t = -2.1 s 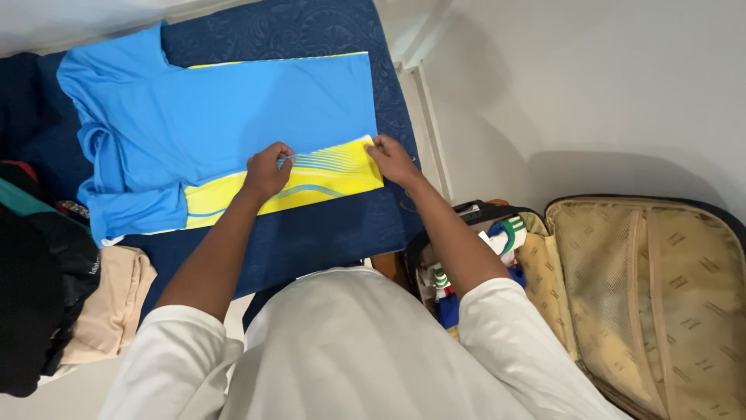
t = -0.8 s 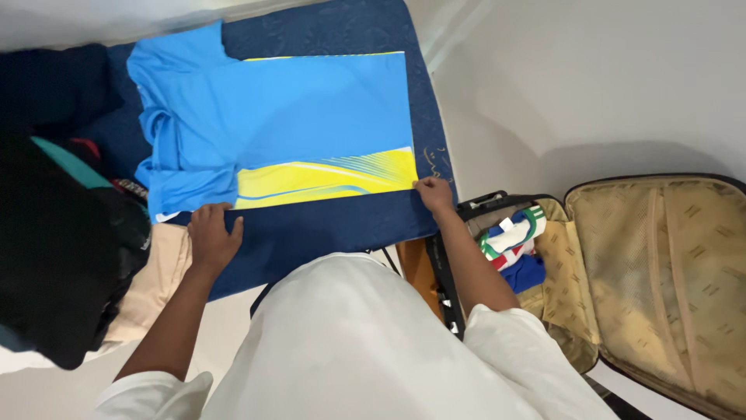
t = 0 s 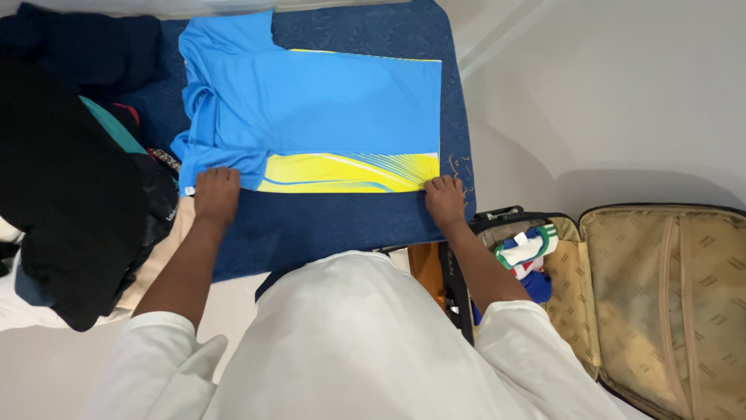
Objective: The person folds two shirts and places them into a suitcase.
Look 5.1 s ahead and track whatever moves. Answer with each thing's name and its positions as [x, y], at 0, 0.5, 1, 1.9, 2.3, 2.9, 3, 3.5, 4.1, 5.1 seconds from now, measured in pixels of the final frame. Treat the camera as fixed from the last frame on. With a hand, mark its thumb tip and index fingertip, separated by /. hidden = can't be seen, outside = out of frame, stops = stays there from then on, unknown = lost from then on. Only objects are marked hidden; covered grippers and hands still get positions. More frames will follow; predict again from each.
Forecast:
blue and yellow sports shirt: [312, 119] [313, 147] [314, 158] [311, 167] [306, 165] [310, 190] [310, 195] [311, 203] [324, 208] [324, 208]
left hand: [231, 184]/[234, 178] [226, 216]/[232, 212] [242, 225]/[233, 215] [216, 95]/[194, 91] [201, 88]/[194, 91] [199, 165]/[196, 162] [200, 187]/[197, 179] [218, 209]/[208, 211] [270, 214]/[258, 187] [292, 212]/[272, 184]
right hand: [431, 192]/[427, 187] [437, 216]/[434, 216] [429, 223]/[431, 213] [412, 114]/[411, 101] [420, 118]/[420, 114] [432, 176]/[433, 172] [432, 186]/[432, 183] [399, 216]/[402, 198] [306, 222]/[304, 194] [451, 211]/[462, 198]

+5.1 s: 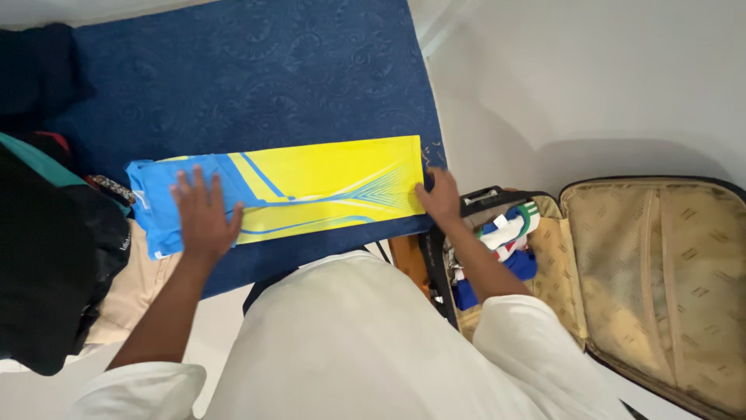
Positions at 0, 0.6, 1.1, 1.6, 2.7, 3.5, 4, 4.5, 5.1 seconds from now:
blue and yellow sports shirt: [280, 194] [292, 208] [292, 215] [290, 217] [288, 214] [281, 223] [279, 222] [280, 220] [276, 225]
left hand: [241, 202]/[214, 173] [398, 196]/[390, 184] [408, 198]/[388, 184] [383, 187]/[372, 177] [384, 199]/[377, 190] [389, 229]/[387, 226] [383, 235]/[373, 234] [379, 234]/[373, 235] [373, 178]/[365, 179]
right hand: [417, 185]/[428, 170] [416, 201]/[428, 202] [395, 223]/[398, 210] [388, 226]/[382, 216] [406, 209]/[403, 199] [393, 195]/[387, 191] [381, 194]/[375, 190] [389, 221]/[392, 219] [377, 234]/[386, 229]

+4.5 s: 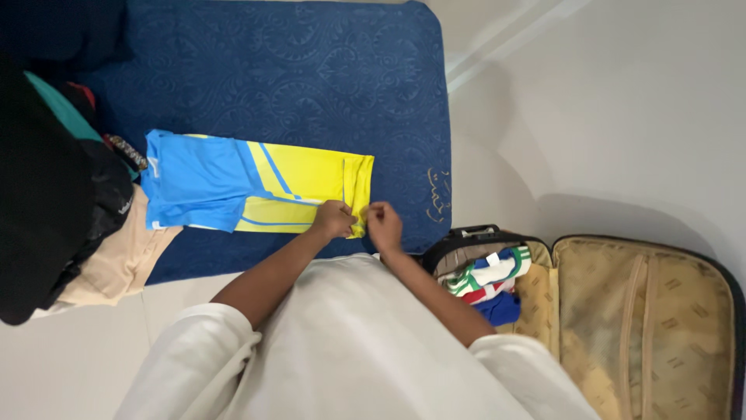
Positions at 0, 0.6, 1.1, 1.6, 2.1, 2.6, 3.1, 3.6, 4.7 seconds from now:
blue and yellow sports shirt: [259, 187] [254, 190] [254, 187] [252, 183] [252, 184] [249, 184] [250, 183] [248, 186] [242, 186]
left hand: [358, 219]/[351, 220] [361, 162]/[353, 162] [365, 163]/[349, 167] [353, 164]/[350, 163] [346, 163]/[338, 161] [346, 161]/[336, 170] [346, 170]/[337, 170] [339, 170]/[332, 171] [326, 159]/[317, 156]
right hand: [369, 207]/[373, 206] [355, 217]/[365, 214] [352, 216]/[359, 208] [343, 222]/[347, 205] [335, 225]/[340, 212] [338, 204]/[351, 196] [335, 208]/[339, 195] [332, 219]/[329, 198] [318, 214]/[326, 211]

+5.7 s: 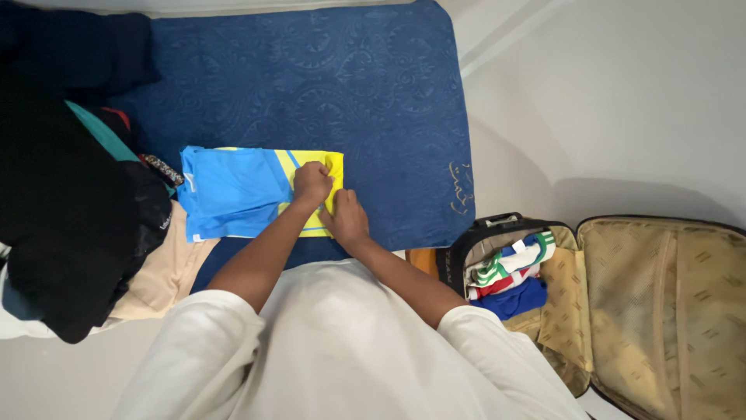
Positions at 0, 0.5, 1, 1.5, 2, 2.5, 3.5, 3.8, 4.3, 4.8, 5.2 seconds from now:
left hand: [332, 177]/[328, 175] [335, 166]/[324, 165] [325, 156]/[311, 160] [335, 176]/[319, 168] [320, 155]/[307, 152] [314, 156]/[298, 161] [301, 165]/[287, 163] [305, 178]/[287, 175] [288, 184]/[279, 178] [276, 179]/[266, 179] [293, 188]/[275, 186]
right hand: [326, 209]/[337, 199] [327, 206]/[336, 203] [322, 205]/[336, 193] [317, 215]/[318, 198] [311, 210]/[314, 205] [306, 208]/[325, 197] [296, 203]/[314, 194] [289, 203]/[307, 190] [272, 211]/[285, 195] [278, 205]/[296, 197] [273, 198]/[291, 194]

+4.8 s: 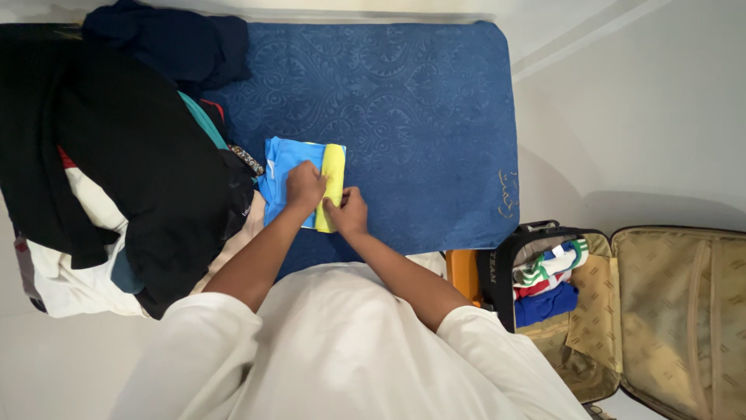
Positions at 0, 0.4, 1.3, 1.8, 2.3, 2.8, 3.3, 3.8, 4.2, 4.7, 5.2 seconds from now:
blue and yellow sports shirt: [308, 184] [308, 182] [316, 183] [309, 179] [307, 183] [302, 182] [303, 180] [329, 186] [352, 201] [387, 227] [418, 255]
left hand: [326, 176]/[317, 176] [343, 184]/[326, 182] [330, 183]/[321, 180] [330, 180]/[315, 185] [310, 183]/[305, 183] [308, 184]/[296, 184] [312, 175]/[306, 182] [330, 180]/[337, 176] [350, 194]/[356, 190] [386, 216]/[387, 211] [419, 247]/[419, 238]
right hand: [326, 200]/[342, 194] [323, 193]/[339, 190] [327, 195]/[343, 189] [314, 198]/[331, 185] [313, 194]/[324, 183] [306, 196]/[321, 185] [302, 199]/[314, 187] [314, 210]/[349, 163] [340, 219]/[369, 182] [378, 254]/[399, 213] [420, 277]/[435, 247]

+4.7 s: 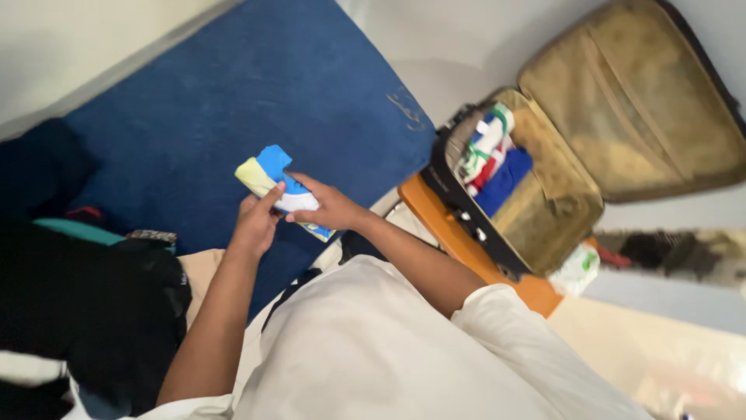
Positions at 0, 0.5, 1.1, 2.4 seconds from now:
blue and yellow sports shirt: [287, 192] [330, 196] [422, 196] [523, 203]
left hand: [279, 185]/[283, 180] [325, 188]/[326, 183] [423, 193]/[422, 180] [388, 194]/[382, 183]
right hand: [290, 218]/[287, 174] [337, 210]/[337, 179] [424, 212]/[432, 186] [523, 202]/[521, 199]

